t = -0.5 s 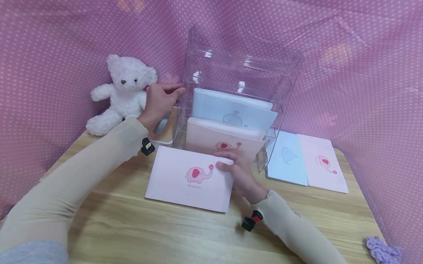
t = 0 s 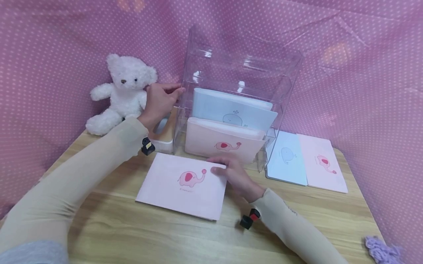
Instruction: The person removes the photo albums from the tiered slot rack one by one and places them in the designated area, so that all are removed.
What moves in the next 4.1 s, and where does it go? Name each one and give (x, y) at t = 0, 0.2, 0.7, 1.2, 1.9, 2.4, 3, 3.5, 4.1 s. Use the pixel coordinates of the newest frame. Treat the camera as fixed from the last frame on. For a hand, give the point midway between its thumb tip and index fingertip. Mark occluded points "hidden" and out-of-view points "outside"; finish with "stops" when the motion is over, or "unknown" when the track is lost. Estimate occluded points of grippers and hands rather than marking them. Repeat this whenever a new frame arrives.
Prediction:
pink elephant photo album: (183, 186) (179, 188) (173, 186) (168, 185) (165, 187) stops
right hand: (206, 165) (203, 168) (196, 165) (191, 167) (190, 168) (191, 167) (195, 160) (207, 141) (231, 112)

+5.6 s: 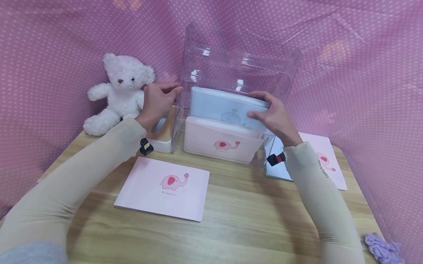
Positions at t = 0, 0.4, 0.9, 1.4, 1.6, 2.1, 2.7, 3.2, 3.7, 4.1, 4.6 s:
blue whale photo album: (229, 114) (228, 114) (227, 113) (228, 112) (228, 112) (231, 107) (245, 90) (264, 87) (281, 105) (286, 125) (279, 153)
right hand: (247, 103) (246, 106) (245, 105) (246, 104) (245, 103) (251, 97) (272, 82) (298, 84) (316, 103) (319, 120) (308, 146)

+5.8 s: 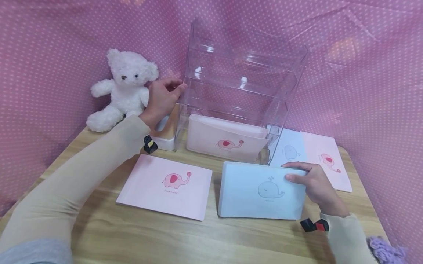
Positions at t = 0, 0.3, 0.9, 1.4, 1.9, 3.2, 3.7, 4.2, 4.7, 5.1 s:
pink elephant photo album: (167, 186) (167, 186) (167, 186) (164, 186) (159, 185) stops
blue whale photo album: (262, 191) (261, 193) (253, 200) (246, 199) (240, 197) stops
right hand: (279, 170) (278, 172) (269, 181) (262, 178) (256, 177) (252, 178) (253, 178) (257, 170) (265, 149) (267, 133)

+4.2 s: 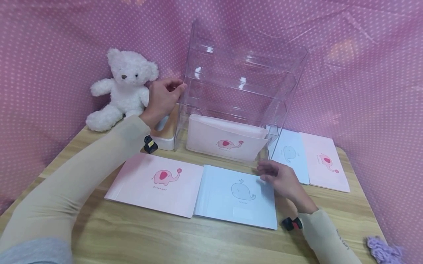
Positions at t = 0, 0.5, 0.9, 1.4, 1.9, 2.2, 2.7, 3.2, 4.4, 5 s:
right hand: (256, 170) (264, 149) (267, 133) (259, 127) (250, 128) (247, 128) (243, 130) (240, 131) (238, 131) (241, 128)

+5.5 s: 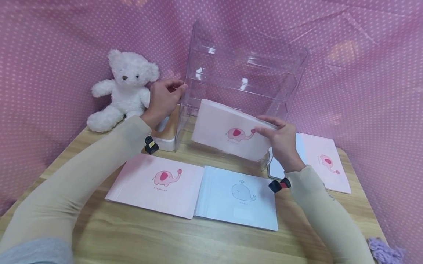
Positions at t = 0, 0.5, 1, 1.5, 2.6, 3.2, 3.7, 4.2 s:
pink elephant photo album: (233, 131) (244, 122) (257, 127) (272, 142) (312, 182) (325, 205) (320, 208) (312, 210)
right hand: (253, 122) (269, 117) (285, 121) (301, 135) (340, 169) (344, 186) (331, 186) (317, 188)

